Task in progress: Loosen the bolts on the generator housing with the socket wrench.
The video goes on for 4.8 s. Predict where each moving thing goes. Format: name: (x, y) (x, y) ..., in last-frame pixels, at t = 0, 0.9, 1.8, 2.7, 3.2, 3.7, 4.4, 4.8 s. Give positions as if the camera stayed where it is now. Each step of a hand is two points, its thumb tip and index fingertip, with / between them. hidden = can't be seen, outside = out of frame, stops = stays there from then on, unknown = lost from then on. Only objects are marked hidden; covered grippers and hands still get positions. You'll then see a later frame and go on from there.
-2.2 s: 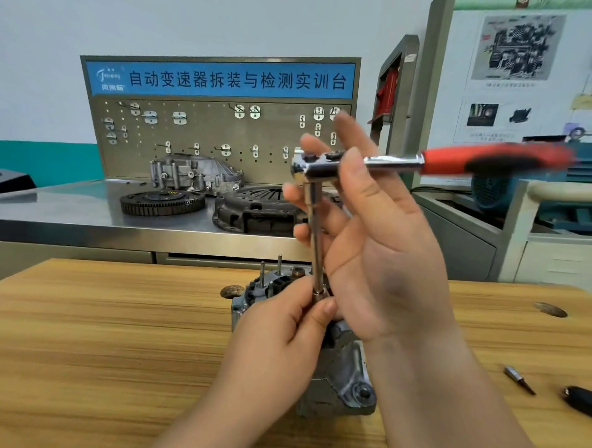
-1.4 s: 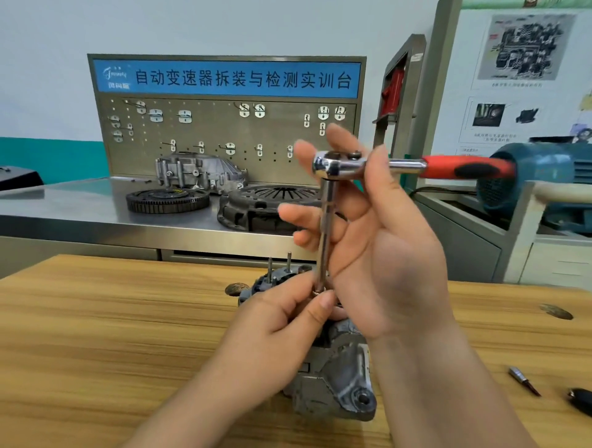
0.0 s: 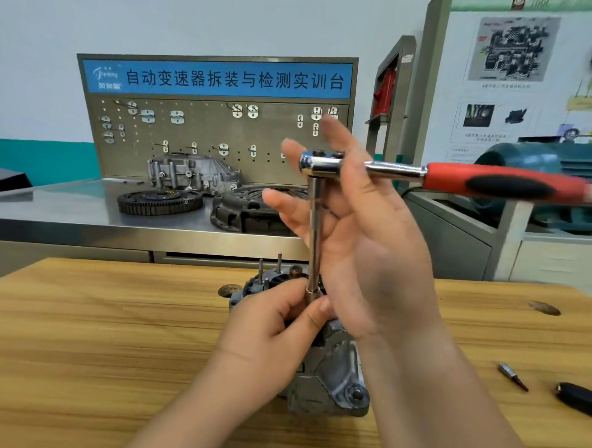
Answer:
red-handled ratchet wrench with extension and socket: (412, 172) (416, 179) (390, 187) (406, 171) (407, 178) (394, 177) (407, 170) (381, 176)
left hand: (342, 291)/(328, 313) (338, 299)/(327, 312) (330, 298)/(328, 303) (327, 294)/(326, 303) (328, 291)/(337, 303) (323, 300)/(332, 292) (331, 289)/(328, 300) (326, 298)/(333, 295)
right hand: (345, 154)/(311, 128) (345, 156)/(322, 118) (316, 169)/(311, 122) (331, 161)/(318, 117) (333, 152)/(318, 107) (311, 151)/(305, 110) (338, 154)/(309, 126) (310, 167)/(297, 130)

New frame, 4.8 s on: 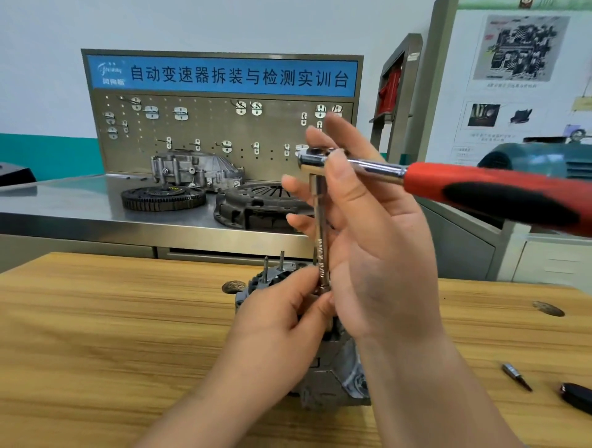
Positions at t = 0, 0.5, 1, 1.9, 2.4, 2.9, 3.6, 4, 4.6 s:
red-handled ratchet wrench with extension and socket: (393, 173) (402, 175) (415, 173) (410, 158) (413, 161) (417, 164) (408, 175) (411, 173) (395, 171)
left hand: (334, 295)/(341, 292) (339, 291)/(340, 298) (336, 295)/(327, 317) (342, 296)/(347, 307) (342, 296)/(334, 310) (344, 301)/(342, 316) (339, 291)/(326, 304) (334, 287)/(336, 296) (334, 301)/(335, 299)
right hand: (323, 163)/(311, 125) (337, 163)/(326, 123) (348, 159)/(342, 121) (378, 143)/(330, 122) (386, 149)/(327, 127) (388, 144)/(329, 126) (344, 155)/(333, 111) (339, 158)/(331, 118) (334, 163)/(325, 120)

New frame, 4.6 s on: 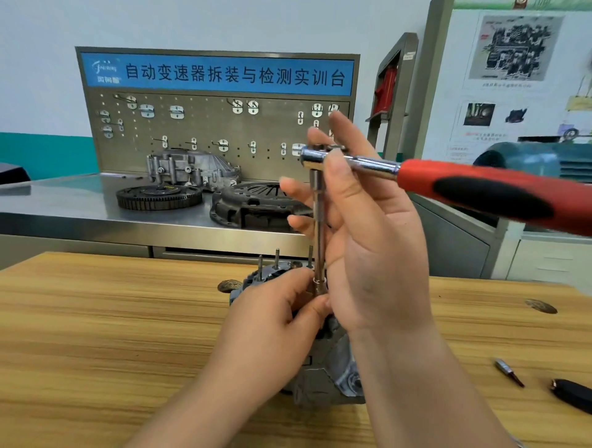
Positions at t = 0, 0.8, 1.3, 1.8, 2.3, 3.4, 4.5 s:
red-handled ratchet wrench with extension and socket: (387, 169) (417, 166) (400, 156) (414, 160) (404, 161) (397, 154) (408, 169)
left hand: (326, 298)/(328, 297) (331, 290)/(330, 294) (333, 293)/(333, 292) (332, 282)/(338, 286) (341, 293)/(338, 300) (332, 291)/(325, 302) (330, 294)/(332, 307)
right hand: (325, 161)/(316, 118) (371, 142)/(331, 125) (353, 141)/(309, 126) (360, 145)/(322, 126) (381, 147)/(320, 132) (344, 146)/(322, 124) (343, 154)/(334, 126)

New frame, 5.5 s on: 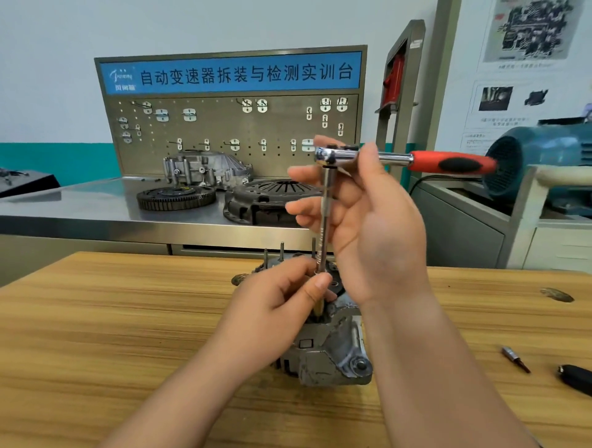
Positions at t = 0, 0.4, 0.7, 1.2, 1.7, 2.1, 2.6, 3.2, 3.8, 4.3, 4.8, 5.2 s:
red-handled ratchet wrench with extension and socket: (401, 159) (393, 150) (434, 84) (391, 100) (404, 142) (410, 133) (425, 139) (431, 146) (427, 136) (395, 106) (413, 156) (409, 180)
silver generator housing: (310, 328) (310, 328) (310, 328) (310, 328) (310, 328) (310, 328) (310, 328) (310, 328) (299, 335) (291, 327) (263, 338) (263, 338)
long dark bolt: hidden hidden hidden hidden hidden (365, 306) (415, 423) (403, 437) stops
left hand: (334, 271)/(336, 291) (327, 259)/(341, 276) (298, 189)/(314, 217) (275, 191)/(297, 211) (288, 207)/(310, 224) (286, 204)/(310, 223) (299, 218)/(318, 235) (292, 212)/(311, 235) (294, 211)/(321, 223) (285, 209)/(302, 228) (319, 248)/(333, 253) (329, 265)/(328, 274)
right hand: (360, 142)/(309, 145) (348, 139)/(303, 157) (297, 195)/(297, 217) (296, 311)/(315, 306) (302, 297)/(308, 292) (361, 277)/(360, 278) (401, 389)/(398, 386) (395, 366)/(388, 343) (338, 349)/(319, 292) (272, 370)/(256, 291) (359, 160)/(357, 139) (365, 137)/(311, 150)

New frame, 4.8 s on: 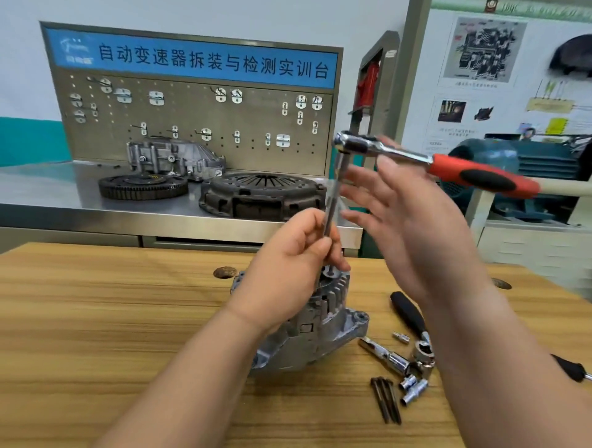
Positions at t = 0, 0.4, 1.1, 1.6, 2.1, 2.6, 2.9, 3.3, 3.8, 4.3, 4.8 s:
red-handled ratchet wrench with extension and socket: (418, 159) (413, 180) (383, 169) (363, 160) (359, 171) (364, 174) (366, 164) (383, 169) (378, 166) stops
left hand: (325, 238)/(343, 243) (332, 254)/(337, 262) (319, 260)/(331, 274) (319, 266)/(325, 280) (319, 262)/(323, 277) (323, 253)/(322, 280) (326, 259)/(331, 282) (331, 253)/(325, 276) (318, 258)/(323, 273) (324, 260)/(328, 277) (323, 259)/(326, 275)
right hand: (375, 160)/(366, 141) (377, 139)/(329, 148) (332, 140)/(296, 153) (322, 135)/(302, 158) (319, 153)/(303, 138) (321, 150)/(319, 113) (348, 146)/(299, 132) (342, 147)/(317, 119) (338, 147)/(306, 128) (351, 144)/(303, 134) (358, 146)/(304, 131)

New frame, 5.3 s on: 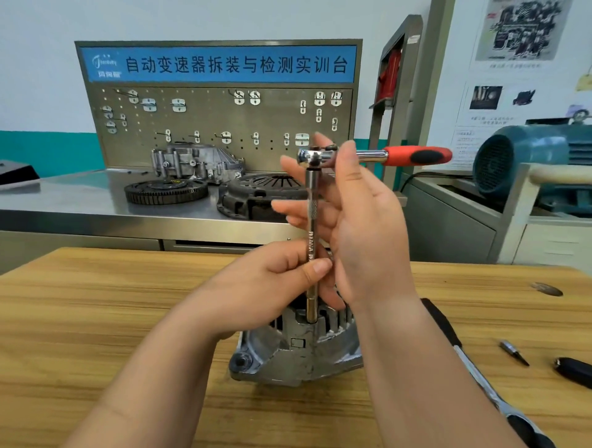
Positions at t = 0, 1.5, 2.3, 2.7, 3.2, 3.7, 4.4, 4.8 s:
red-handled ratchet wrench with extension and socket: (376, 156) (365, 171) (378, 150) (377, 154) (384, 153) (392, 157) (383, 167) (385, 166)
right hand: (343, 151)/(304, 133) (309, 150)/(317, 99) (342, 146)/(307, 130) (347, 145)/(305, 129) (347, 141)/(312, 119) (349, 136)/(320, 111) (330, 137)/(316, 92) (325, 143)/(323, 91)

